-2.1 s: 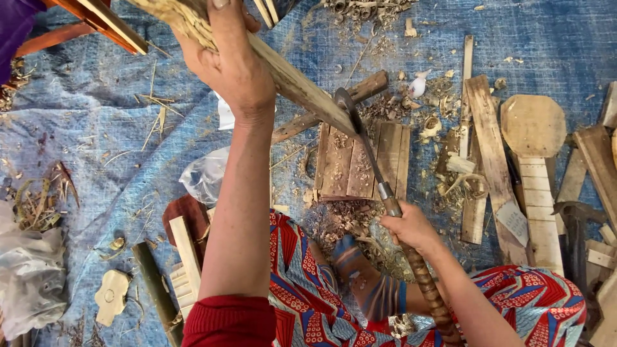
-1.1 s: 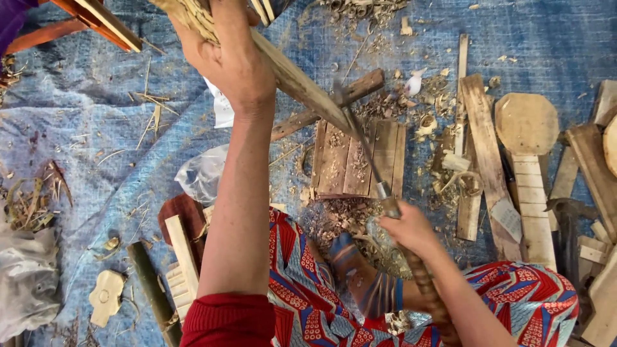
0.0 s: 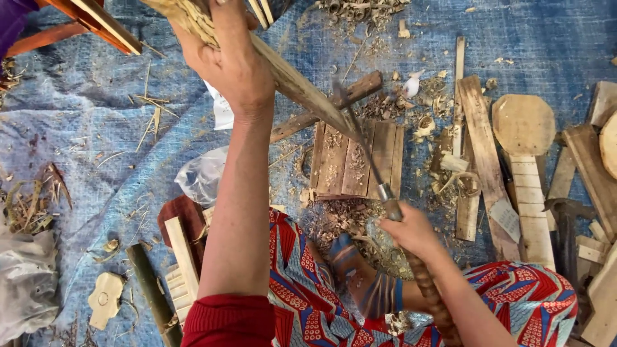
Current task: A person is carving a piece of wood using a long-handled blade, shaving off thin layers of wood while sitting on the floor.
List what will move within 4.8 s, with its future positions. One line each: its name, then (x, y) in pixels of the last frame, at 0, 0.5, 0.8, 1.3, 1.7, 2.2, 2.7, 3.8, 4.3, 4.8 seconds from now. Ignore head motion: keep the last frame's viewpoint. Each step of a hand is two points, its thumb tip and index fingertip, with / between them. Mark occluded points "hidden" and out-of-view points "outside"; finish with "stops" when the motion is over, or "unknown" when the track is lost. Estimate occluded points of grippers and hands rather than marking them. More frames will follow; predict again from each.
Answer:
long pale piece of wood: (274, 70) (274, 70) (272, 69) (272, 69) (274, 67) (269, 68) (270, 74) (269, 71) (272, 62) (278, 59)
long-handled hooked blade: (391, 206) (396, 209) (385, 207) (387, 204) (388, 204) (389, 204) (389, 205) (413, 193) stops
left hand: outside outside (217, 0)/outside (218, 4)/outside (214, 3)/outside outside (214, 1)/outside (207, 6)/outside outside outside

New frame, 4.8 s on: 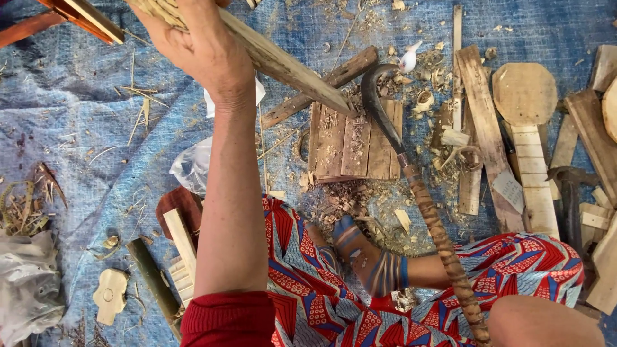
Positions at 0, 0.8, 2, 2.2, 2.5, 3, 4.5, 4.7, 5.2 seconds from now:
long-handled hooked blade: (415, 179) (401, 192) (390, 192) (388, 191) (397, 189) (394, 190) (389, 188) (391, 190) (396, 188)

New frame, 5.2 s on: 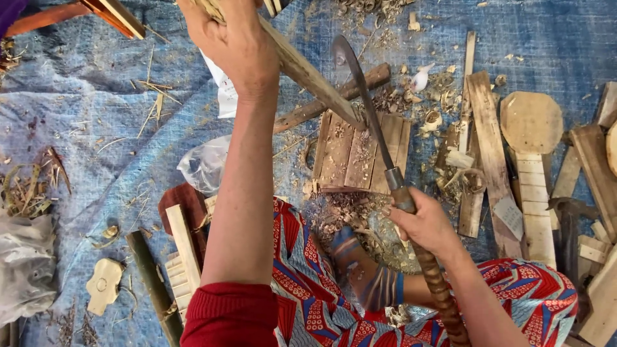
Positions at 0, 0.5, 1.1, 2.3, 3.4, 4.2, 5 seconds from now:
long pale piece of wood: (286, 58) (287, 57) (289, 64) (296, 70) (291, 63) (291, 63) (299, 67)

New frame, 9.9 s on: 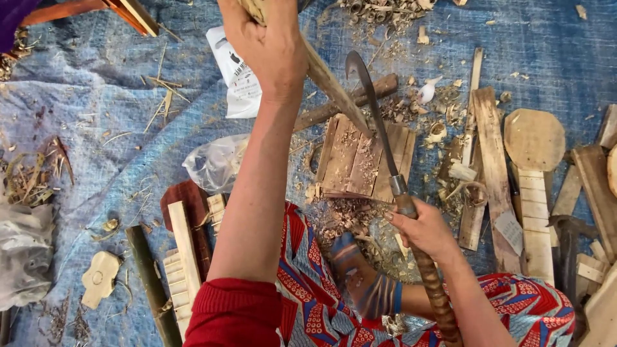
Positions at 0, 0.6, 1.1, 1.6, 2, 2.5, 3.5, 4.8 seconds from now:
long pale piece of wood: (313, 67) (309, 67) (314, 64) (304, 58) (305, 58) (308, 71) (304, 66) (306, 65)
long-handled hooked blade: (404, 202) (399, 200) (401, 200) (396, 195) (392, 195) (392, 205) (406, 200) (393, 200)

